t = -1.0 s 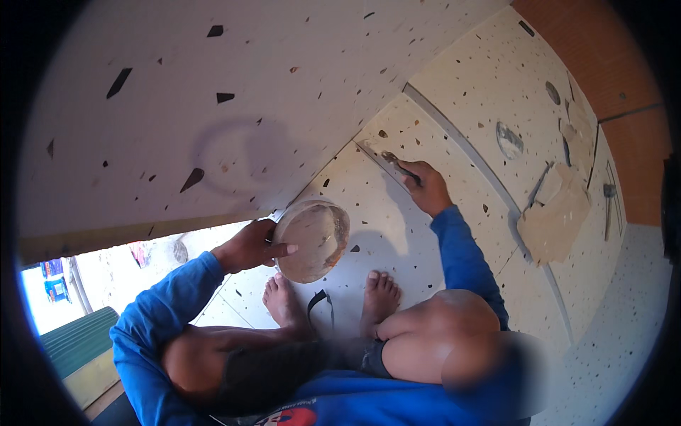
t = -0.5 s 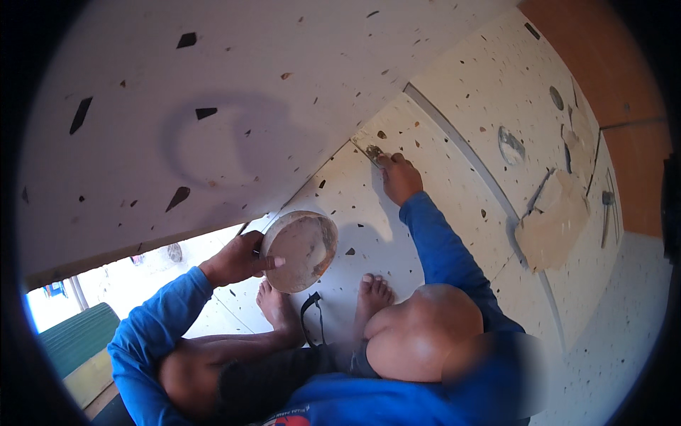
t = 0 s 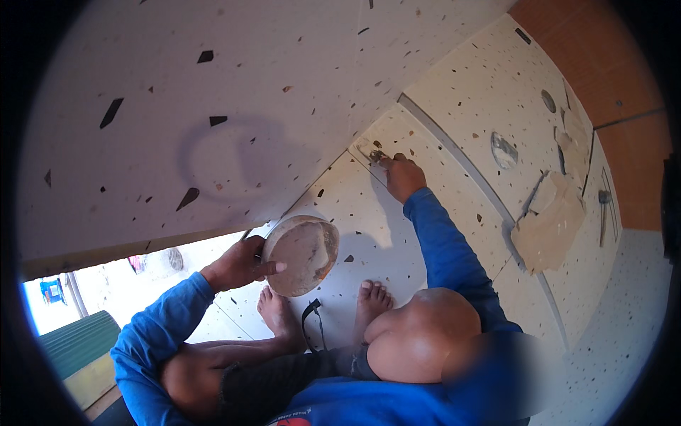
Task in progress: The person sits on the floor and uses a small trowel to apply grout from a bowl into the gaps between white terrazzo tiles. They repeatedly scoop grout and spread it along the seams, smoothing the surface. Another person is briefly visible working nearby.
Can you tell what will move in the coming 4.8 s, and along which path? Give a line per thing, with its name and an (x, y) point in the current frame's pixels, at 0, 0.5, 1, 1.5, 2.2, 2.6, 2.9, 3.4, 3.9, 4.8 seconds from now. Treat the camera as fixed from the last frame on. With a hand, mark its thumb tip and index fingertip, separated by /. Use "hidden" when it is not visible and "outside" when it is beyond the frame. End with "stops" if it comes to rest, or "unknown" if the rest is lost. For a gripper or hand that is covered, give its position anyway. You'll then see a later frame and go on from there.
round grout bowl: (301, 256) (307, 259) (353, 242) (353, 241) (353, 241) (353, 241) (353, 241) (358, 242) (363, 240) (355, 236)
small putty knife trowel: (378, 158) (409, 168) (406, 192) (388, 189) (397, 204) (392, 198) (398, 202) (421, 226) (426, 243) (417, 126)
left hand: (284, 265)/(271, 254) (290, 255)/(283, 250) (337, 224)/(329, 205) (384, 214)/(378, 203) (399, 218)/(399, 219) (393, 212)/(396, 215) (395, 216)/(400, 218) (342, 214)/(325, 209) (338, 218)/(328, 224) (322, 210)/(325, 214)
right hand: (390, 174)/(384, 163) (415, 172)/(409, 170) (409, 208)/(402, 200) (428, 220)/(431, 211) (405, 233)/(395, 221) (408, 231)/(400, 222) (403, 227)/(392, 216) (425, 247)/(418, 245) (436, 255)/(422, 253) (426, 142)/(427, 132)

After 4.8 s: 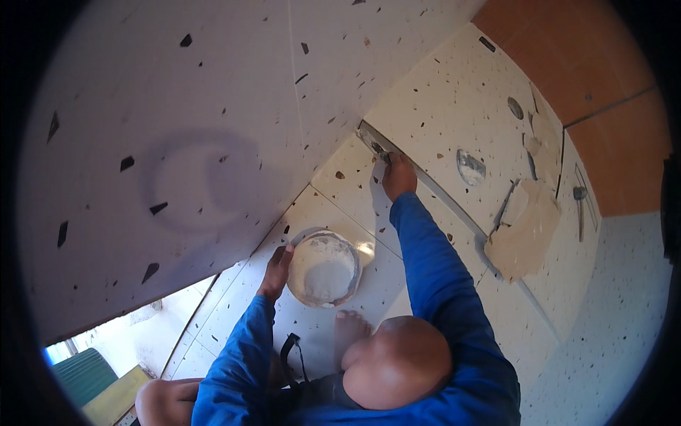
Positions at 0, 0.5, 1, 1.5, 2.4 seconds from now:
small putty knife trowel: (380, 150) (380, 144) (381, 154) (380, 146) (369, 164)
right hand: (389, 166)/(390, 156) (385, 163)/(388, 155) (387, 175)/(390, 169) (385, 164)/(389, 156) (367, 173)/(369, 163)

